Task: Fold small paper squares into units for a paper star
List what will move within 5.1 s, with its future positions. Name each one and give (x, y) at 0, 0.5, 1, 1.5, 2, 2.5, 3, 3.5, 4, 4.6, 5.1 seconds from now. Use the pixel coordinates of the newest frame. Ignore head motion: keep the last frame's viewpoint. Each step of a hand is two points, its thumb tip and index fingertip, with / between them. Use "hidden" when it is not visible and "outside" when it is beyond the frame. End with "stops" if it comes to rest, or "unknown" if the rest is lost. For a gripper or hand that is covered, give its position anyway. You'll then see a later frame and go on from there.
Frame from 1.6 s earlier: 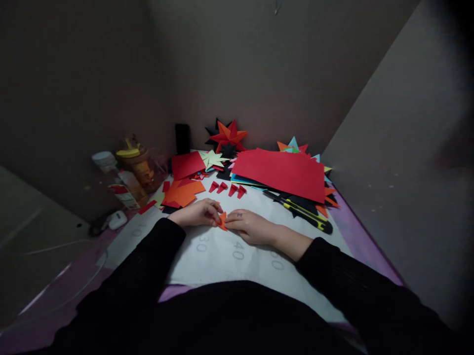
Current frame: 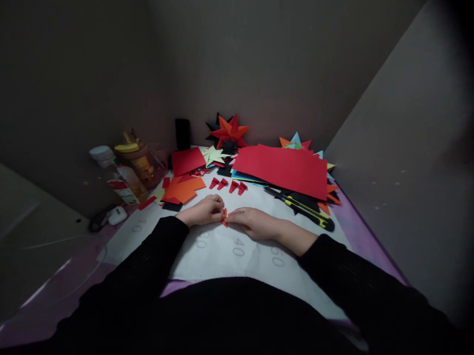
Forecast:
small folded orange paper: (224, 217) (225, 217) (226, 217) (225, 216) (223, 217) (222, 217) (227, 202) (228, 199) (224, 203) (229, 210) (225, 201)
left hand: (225, 217)/(222, 219) (224, 216)/(222, 218) (223, 216)/(221, 218) (223, 216)/(221, 216) (220, 212)/(217, 210) (219, 208)/(219, 205) (224, 208)/(220, 209) (232, 208)/(227, 194) (230, 208)/(230, 205) (225, 206)/(229, 207) (227, 204)/(224, 201)

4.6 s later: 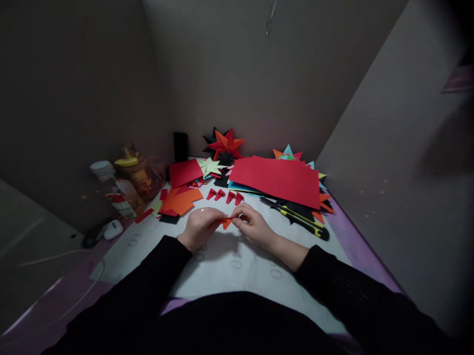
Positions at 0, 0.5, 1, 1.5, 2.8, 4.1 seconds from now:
small folded orange paper: (227, 222) (222, 213) (225, 211) (225, 211) (234, 214) (235, 209)

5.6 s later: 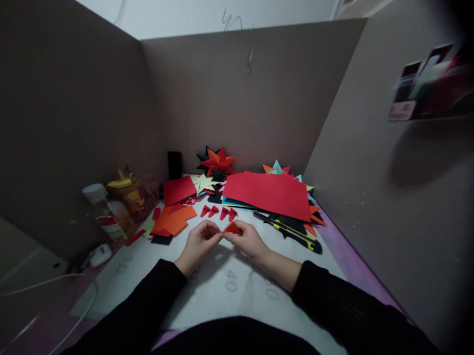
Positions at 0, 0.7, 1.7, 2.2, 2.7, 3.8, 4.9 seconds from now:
small folded orange paper: (232, 229) (234, 228) (227, 220) (223, 229) (220, 236) (222, 230) (225, 228)
right hand: (224, 234)/(230, 235) (225, 232)/(229, 233) (225, 229)/(224, 225) (227, 230)/(227, 232) (228, 233)/(224, 232) (227, 235)/(227, 235) (227, 231)/(235, 227)

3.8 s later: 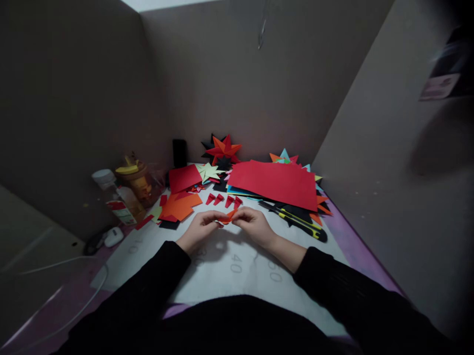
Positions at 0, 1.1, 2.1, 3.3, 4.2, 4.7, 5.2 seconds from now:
left hand: (223, 225)/(228, 219) (230, 219)/(224, 211) (223, 211)/(222, 218) (227, 218)/(229, 215) (224, 214)/(223, 216) (226, 218)/(225, 217) (224, 219)/(227, 220)
right hand: (233, 221)/(232, 221) (233, 217)/(241, 214) (234, 215)/(237, 210) (237, 218)/(232, 209) (231, 213)/(229, 216) stops

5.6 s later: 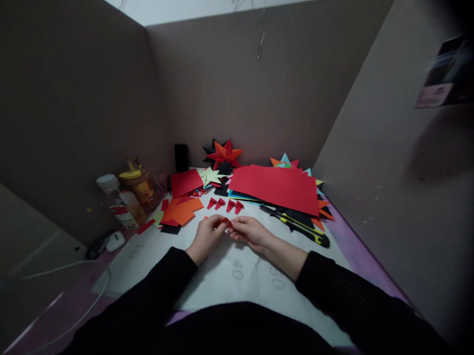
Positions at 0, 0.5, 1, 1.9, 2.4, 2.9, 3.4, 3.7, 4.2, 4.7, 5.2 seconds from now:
left hand: (226, 223)/(228, 225) (228, 220)/(229, 224) (231, 224)/(231, 225) (232, 226)/(230, 231) (231, 228)/(231, 231) (232, 231)/(231, 235) (229, 223)/(228, 228) (229, 223)/(228, 228) (233, 225)/(231, 221) (228, 219)/(221, 217) (228, 222)/(223, 219)
right hand: (230, 223)/(231, 225) (232, 220)/(234, 223) (234, 222)/(234, 223) (234, 227)/(233, 230) (234, 230)/(235, 232) (234, 232)/(236, 235) (234, 226)/(234, 227) (233, 227)/(234, 225) (233, 225)/(238, 221) (233, 223)/(239, 218) (238, 220)/(240, 215)

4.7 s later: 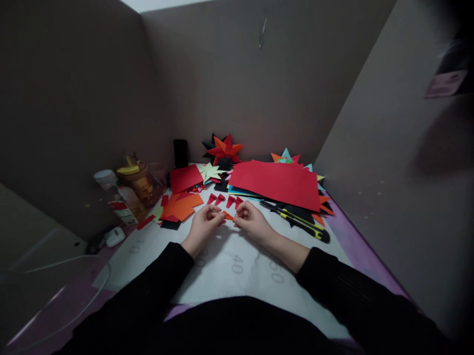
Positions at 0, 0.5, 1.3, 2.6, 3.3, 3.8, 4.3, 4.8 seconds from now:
left hand: (227, 215)/(220, 213) (227, 217)/(222, 215) (231, 223)/(229, 227) (231, 225)/(231, 217) (227, 219)/(228, 208) (229, 222)/(234, 222) (232, 221)/(227, 233) (232, 220)/(229, 233)

